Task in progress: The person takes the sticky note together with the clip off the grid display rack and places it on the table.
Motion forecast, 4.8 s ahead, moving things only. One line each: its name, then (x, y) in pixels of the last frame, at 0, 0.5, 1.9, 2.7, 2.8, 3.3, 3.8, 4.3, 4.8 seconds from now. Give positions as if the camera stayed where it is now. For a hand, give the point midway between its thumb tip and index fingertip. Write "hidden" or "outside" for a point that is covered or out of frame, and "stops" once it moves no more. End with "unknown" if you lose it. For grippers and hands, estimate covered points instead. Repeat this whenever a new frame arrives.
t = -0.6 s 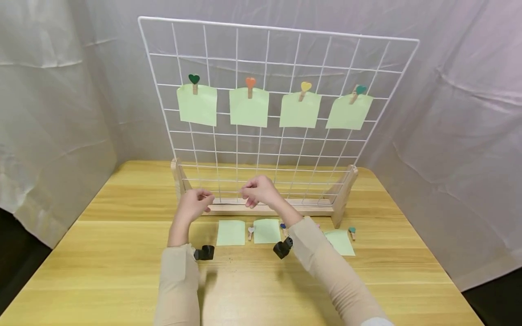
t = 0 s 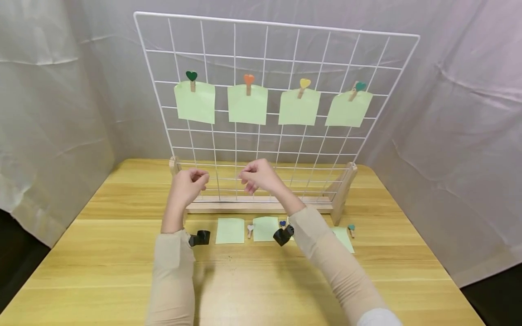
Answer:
left hand: (210, 174) (205, 161) (183, 121) (183, 114) stops
right hand: (240, 177) (234, 164) (212, 113) (208, 96) (207, 93) (199, 79) (194, 73) (194, 72) (193, 80)

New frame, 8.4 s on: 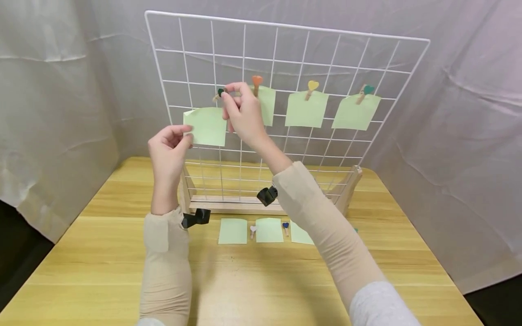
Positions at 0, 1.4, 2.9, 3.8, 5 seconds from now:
light green sticky note: (206, 127) (202, 171) (204, 215) (199, 228) (199, 233)
dark green heart clip: (219, 95) (224, 147) (222, 191) (220, 214) (215, 227)
left hand: (193, 131) (191, 175) (193, 216) (190, 230) (189, 236)
right hand: (224, 93) (229, 146) (225, 188) (224, 211) (220, 224)

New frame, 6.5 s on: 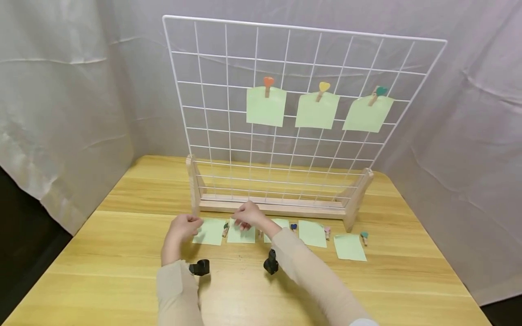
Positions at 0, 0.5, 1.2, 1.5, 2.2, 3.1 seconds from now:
left hand: (202, 222) (212, 206) (227, 180) (232, 170) (243, 144) (247, 118)
right hand: (234, 219) (239, 208) (250, 188) (255, 178) (264, 151) (278, 102)

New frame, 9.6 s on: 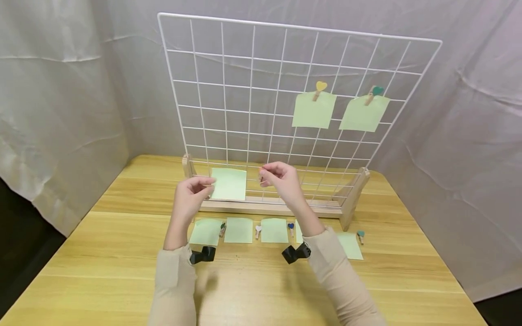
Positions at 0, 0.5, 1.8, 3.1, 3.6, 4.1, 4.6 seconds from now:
light green sticky note: (228, 184) (225, 190) (210, 216) (196, 250) (196, 258) stops
orange heart clip: (262, 176) (259, 189) (245, 220) (227, 246) (225, 252) (222, 256) (223, 257)
left hand: (215, 184) (212, 189) (198, 215) (186, 245) (185, 254) stops
right hand: (262, 171) (258, 182) (244, 213) (227, 241) (227, 245) (225, 248) (225, 250)

